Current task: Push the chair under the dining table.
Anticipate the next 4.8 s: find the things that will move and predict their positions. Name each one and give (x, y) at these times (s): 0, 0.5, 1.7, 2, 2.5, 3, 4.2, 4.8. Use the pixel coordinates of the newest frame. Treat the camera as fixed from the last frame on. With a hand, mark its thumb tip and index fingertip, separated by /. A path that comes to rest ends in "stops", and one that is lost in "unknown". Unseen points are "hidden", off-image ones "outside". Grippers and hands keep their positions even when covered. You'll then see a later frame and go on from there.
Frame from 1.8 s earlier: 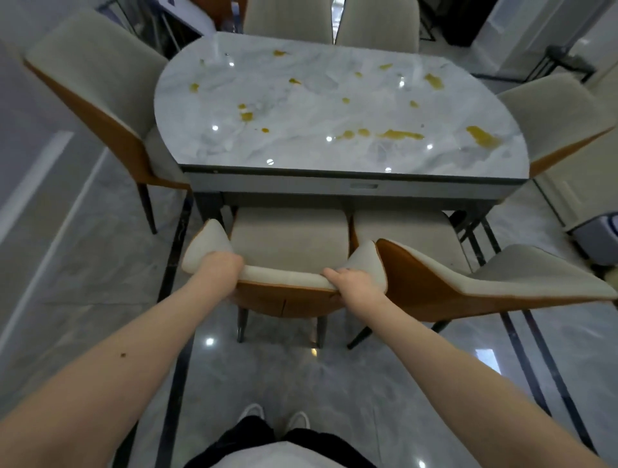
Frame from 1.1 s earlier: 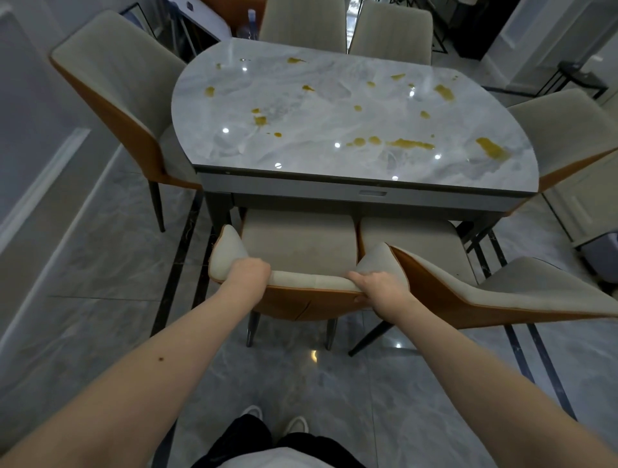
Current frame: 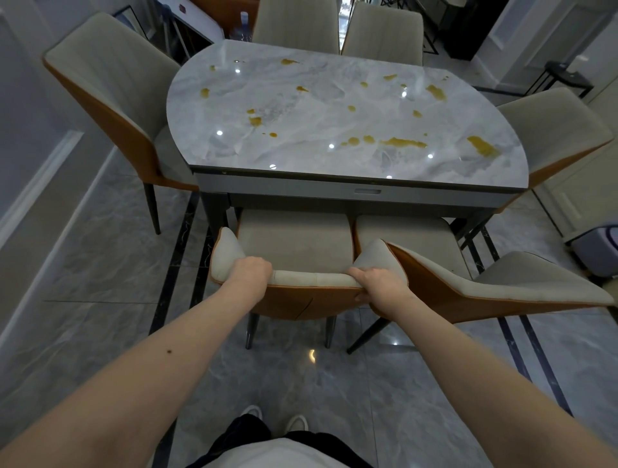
beige and orange dining chair: (298, 273) (298, 272) (279, 272) stops
beige and orange dining chair: (459, 280) (459, 280) (485, 291) (513, 298) (512, 287) (520, 283) stops
left hand: (259, 285)/(260, 271) (258, 286)/(260, 272) (417, 300)/(413, 282) (487, 305)/(485, 283) (478, 304)/(476, 284) (466, 292)/(463, 281) (461, 296)/(457, 277) (463, 300)/(458, 278)
right hand: (358, 292)/(345, 272) (355, 292)/(348, 273) (449, 307)/(441, 275) (525, 314)/(513, 284) (544, 306)/(529, 282) (553, 299)/(536, 285) stops

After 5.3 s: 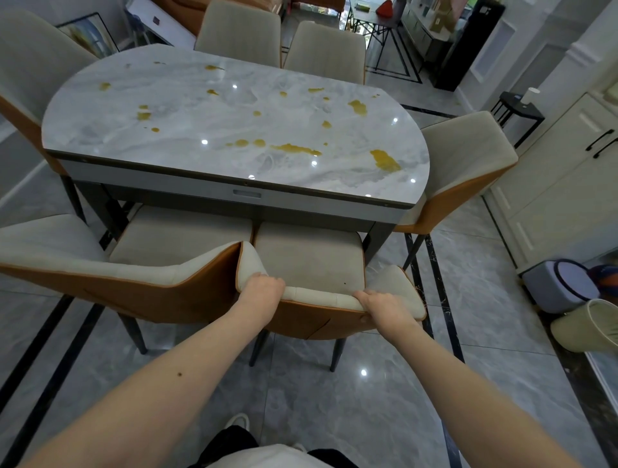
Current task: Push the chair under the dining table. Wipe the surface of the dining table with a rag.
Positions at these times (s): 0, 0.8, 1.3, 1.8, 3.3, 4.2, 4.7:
beige and orange dining chair: (316, 290) (317, 291) (315, 285) (313, 254) stops
left hand: (264, 306)/(273, 285) (269, 296)/(277, 282) (274, 306)/(284, 285) (357, 455)/(381, 434) unknown
right hand: (367, 312)/(355, 296) (365, 315)/(358, 293) (361, 331)/(362, 294) outside unknown

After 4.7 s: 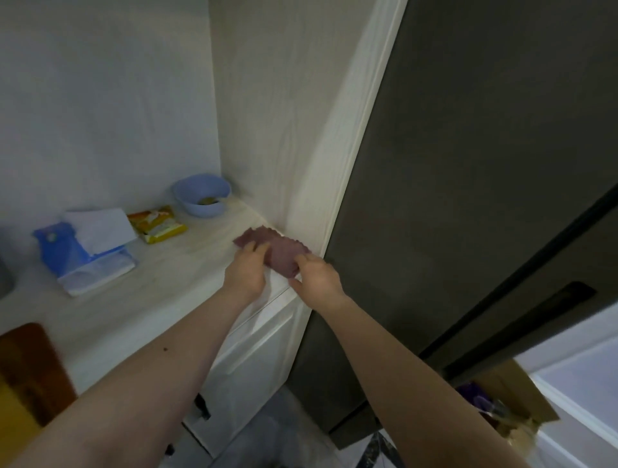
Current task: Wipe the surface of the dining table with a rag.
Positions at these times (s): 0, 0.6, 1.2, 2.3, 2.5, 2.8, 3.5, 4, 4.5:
mauve cloth rag: (276, 250) (289, 257) (406, 419) outside outside outside hidden hidden hidden
left hand: (257, 266)/(266, 243) (272, 254)/(278, 249) (394, 390)/(399, 388) outside outside outside unknown
right hand: (291, 275)/(295, 262) (307, 260)/(305, 257) (424, 433)/(419, 429) unknown

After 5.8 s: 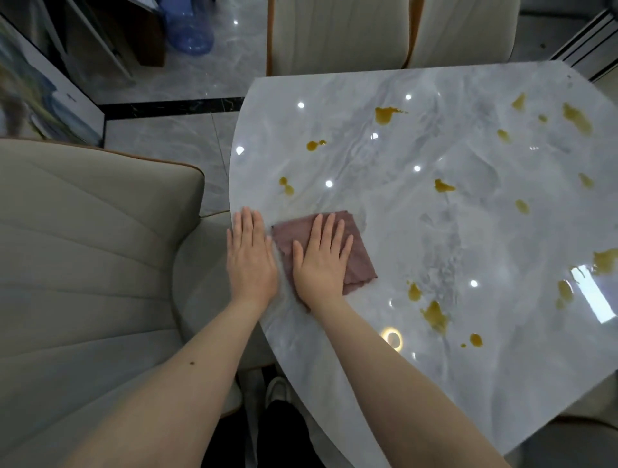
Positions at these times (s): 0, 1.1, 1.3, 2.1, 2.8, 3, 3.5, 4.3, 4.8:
mauve cloth rag: (323, 256) (323, 221) (313, 196) (308, 231) (305, 258) (325, 243) (333, 222) (338, 156) (333, 177)
left hand: (264, 236)/(251, 214) (250, 195)/(238, 172) (252, 195)/(240, 173) (248, 191)/(234, 173) (245, 188)/(233, 171) (250, 192)/(235, 176) (274, 179)/(264, 153) (274, 157)/(265, 141) (267, 158)/(258, 143)
right hand: (298, 242)/(322, 219) (295, 204)/(326, 187) (288, 179)/(315, 162) (276, 226)/(292, 196) (284, 269)/(273, 240) (299, 251)/(297, 219) (306, 215)/(320, 187) (321, 152)/(315, 133) (315, 182)/(307, 160)

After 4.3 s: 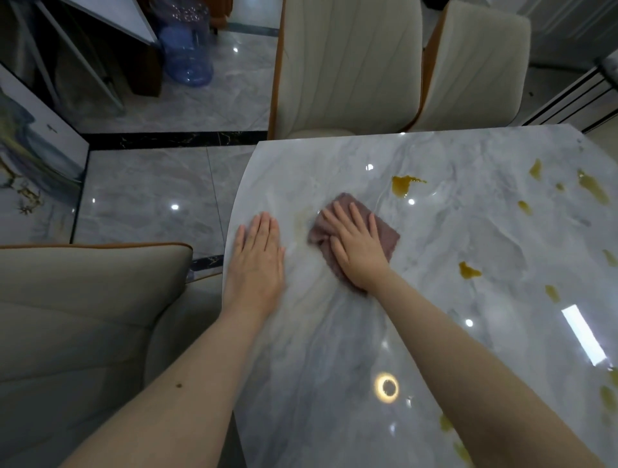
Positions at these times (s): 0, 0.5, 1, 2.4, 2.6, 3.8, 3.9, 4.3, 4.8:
mauve cloth rag: (353, 239) (348, 267) (312, 229) (336, 265) (293, 303) (468, 439) outside (515, 467) outside
left hand: (279, 245)/(268, 220) (270, 244)/(260, 222) (272, 242)/(256, 222) (239, 312)/(226, 281) (238, 315)/(222, 283) (395, 440)/(387, 400) (400, 451)/(389, 409) (402, 453)/(388, 406) outside/(424, 436)
right hand: (333, 236)/(326, 209) (326, 273)/(316, 243) (280, 234)/(274, 204) (304, 250)/(320, 222) (254, 303)/(265, 262) (442, 420)/(451, 383) (443, 460)/(453, 415) (485, 446)/(500, 409) outside/(517, 464)

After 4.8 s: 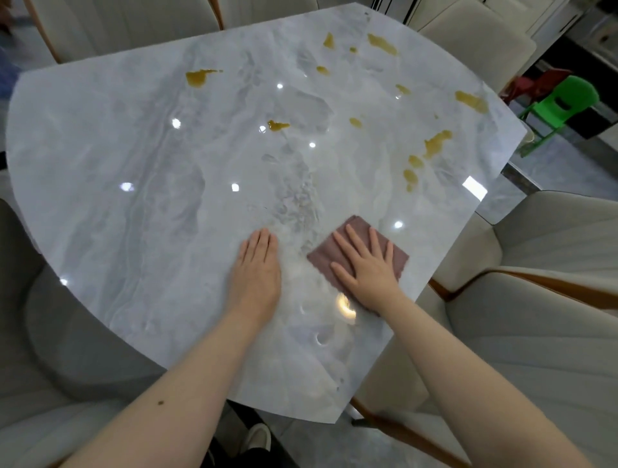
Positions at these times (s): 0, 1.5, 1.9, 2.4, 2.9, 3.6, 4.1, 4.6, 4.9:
mauve cloth rag: (358, 262) (335, 350) (355, 279) (332, 356) (440, 388) outside outside outside outside
left hand: (271, 265)/(265, 245) (270, 314)/(263, 288) (269, 313)/(265, 288) (282, 312)/(280, 289) (409, 342)/(401, 350) outside outside outside outside
right hand: (334, 262)/(337, 231) (308, 367)/(305, 321) (325, 272)/(337, 243) (309, 362)/(300, 326) (480, 374)/(447, 363) outside outside outside outside

